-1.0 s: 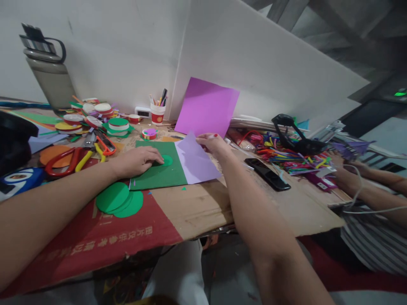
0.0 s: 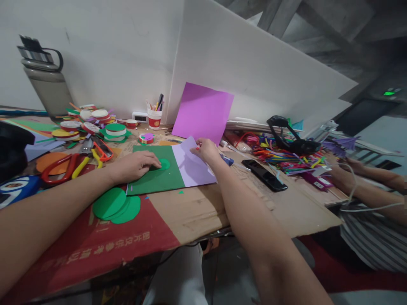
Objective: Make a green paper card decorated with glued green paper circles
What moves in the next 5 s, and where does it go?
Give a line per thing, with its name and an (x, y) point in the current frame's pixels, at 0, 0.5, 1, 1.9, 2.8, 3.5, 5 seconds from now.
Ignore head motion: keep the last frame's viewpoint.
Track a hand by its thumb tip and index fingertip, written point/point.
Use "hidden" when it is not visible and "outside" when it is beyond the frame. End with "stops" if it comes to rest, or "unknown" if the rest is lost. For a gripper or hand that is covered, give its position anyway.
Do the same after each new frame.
white pen with red ends: (199, 147) (200, 145) (197, 142) (176, 162) (181, 155) (179, 156) (181, 147)
lavender paper sheet: (193, 163) (193, 162) (191, 172) stops
left hand: (149, 166)/(161, 169) (148, 166)/(161, 169) (149, 165)/(161, 169) (146, 161)/(158, 162) (147, 166)/(161, 168) (148, 157)/(158, 158) (148, 167)/(164, 168)
right hand: (192, 150)/(194, 147) (193, 149)/(195, 147) (186, 136)/(184, 138) (164, 167)/(163, 159) (168, 152)/(167, 155) (166, 153)/(165, 157) (169, 148)/(171, 154)

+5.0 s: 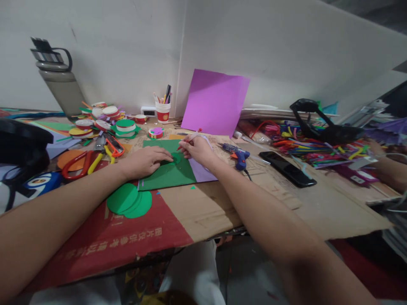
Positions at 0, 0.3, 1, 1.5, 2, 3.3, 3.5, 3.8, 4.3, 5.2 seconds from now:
white pen with red ends: (191, 140) (188, 140) (187, 140) (186, 141) (186, 141) (183, 141) (183, 142) (182, 142) (180, 142) (177, 146)
left hand: (158, 162)/(174, 163) (158, 162)/(173, 162) (158, 162)/(173, 162) (158, 162)/(173, 162) (158, 162)/(173, 162) (159, 162)/(173, 162) (159, 162)/(173, 162) (159, 162)/(173, 162) (158, 162)/(172, 162) (155, 158)/(170, 150)
right hand: (178, 142)/(180, 147) (178, 143)/(180, 149) (178, 144)/(179, 149) (179, 144)/(179, 150) (179, 144)/(181, 151) (180, 148)/(180, 156) (178, 149)/(178, 157) (177, 149)/(178, 158) (172, 150)/(174, 159) (166, 153)/(168, 159)

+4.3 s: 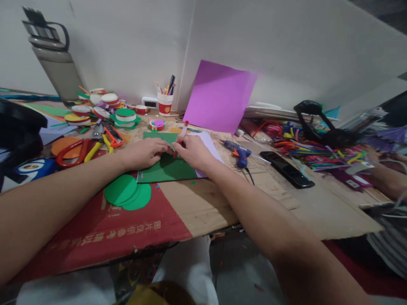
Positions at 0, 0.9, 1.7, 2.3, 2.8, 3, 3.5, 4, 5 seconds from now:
white pen with red ends: (182, 136) (179, 139) (177, 139) (180, 138) (187, 132) (193, 129) (191, 133) (189, 133) (180, 132)
left hand: (158, 154)/(172, 156) (155, 151)/(170, 143) (155, 152)/(170, 147) (156, 152)/(172, 149) (156, 154)/(172, 156) (157, 155)/(171, 159) (160, 155)/(175, 155) (164, 155)/(174, 157) (163, 159)/(171, 160)
right hand: (174, 143)/(175, 152) (167, 146)/(169, 152) (166, 146)/(168, 154) (171, 145)/(173, 154) (178, 140)/(179, 149) (183, 131)/(182, 139) (182, 135)/(182, 142) (181, 135)/(181, 141) (170, 135)/(171, 141)

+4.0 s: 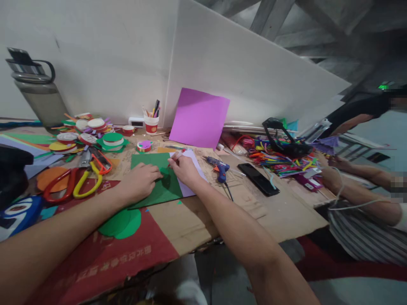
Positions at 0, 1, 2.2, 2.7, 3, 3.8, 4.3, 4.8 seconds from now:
white pen with red ends: (176, 157) (168, 156) (171, 156) (173, 156) (168, 157) (165, 158) (164, 158) (177, 154)
right hand: (169, 159)/(169, 164) (159, 159)/(161, 165) (165, 159)/(166, 165) (168, 159)/(168, 166) (161, 159)/(162, 165) (157, 161)/(158, 166) (154, 162)/(156, 167) (168, 152)/(168, 157)

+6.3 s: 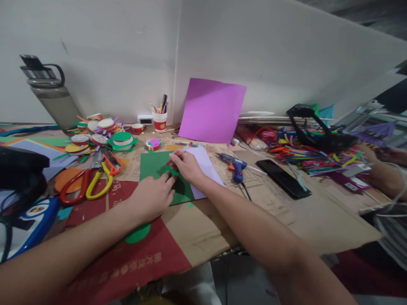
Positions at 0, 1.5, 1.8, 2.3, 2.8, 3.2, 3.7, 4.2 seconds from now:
white pen with red ends: (180, 153) (174, 157) (176, 158) (189, 150) (177, 164) (176, 165) (173, 166) (193, 150)
left hand: (173, 188)/(175, 177) (179, 197)/(176, 177) (179, 196)/(175, 179) (166, 169)/(168, 170) (162, 170)/(168, 169) (162, 169)/(168, 169) (162, 169)/(167, 170) (165, 174)/(168, 171)
right hand: (170, 154)/(170, 161) (164, 160)/(166, 166) (166, 158)/(168, 164) (179, 148)/(179, 157) (164, 167)/(166, 173) (163, 169)/(164, 173) (161, 169)/(164, 175) (183, 147)/(183, 154)

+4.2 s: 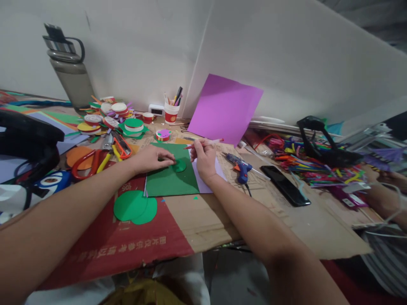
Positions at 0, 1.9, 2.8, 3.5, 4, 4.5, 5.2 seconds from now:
white pen with red ends: (205, 144) (203, 142) (201, 145) (198, 145) stops
small green paper circle: (179, 166) (181, 167) (175, 181) stops
large green paper circle: (130, 206) (130, 206) (130, 206) (129, 207) (118, 198) (122, 198) (111, 196)
large green paper circle: hidden (136, 207) (136, 207) (136, 207) (127, 206) (126, 202) (127, 197)
left hand: (173, 163)/(176, 161) (178, 167)/(180, 165) (160, 173)/(157, 170) (133, 204)/(133, 191) (124, 196)/(128, 189) (127, 197)/(123, 188) (133, 193)/(113, 186)
right hand: (196, 140)/(193, 147) (194, 138)/(192, 144) (191, 141)/(189, 147) (189, 142)/(187, 148) stops

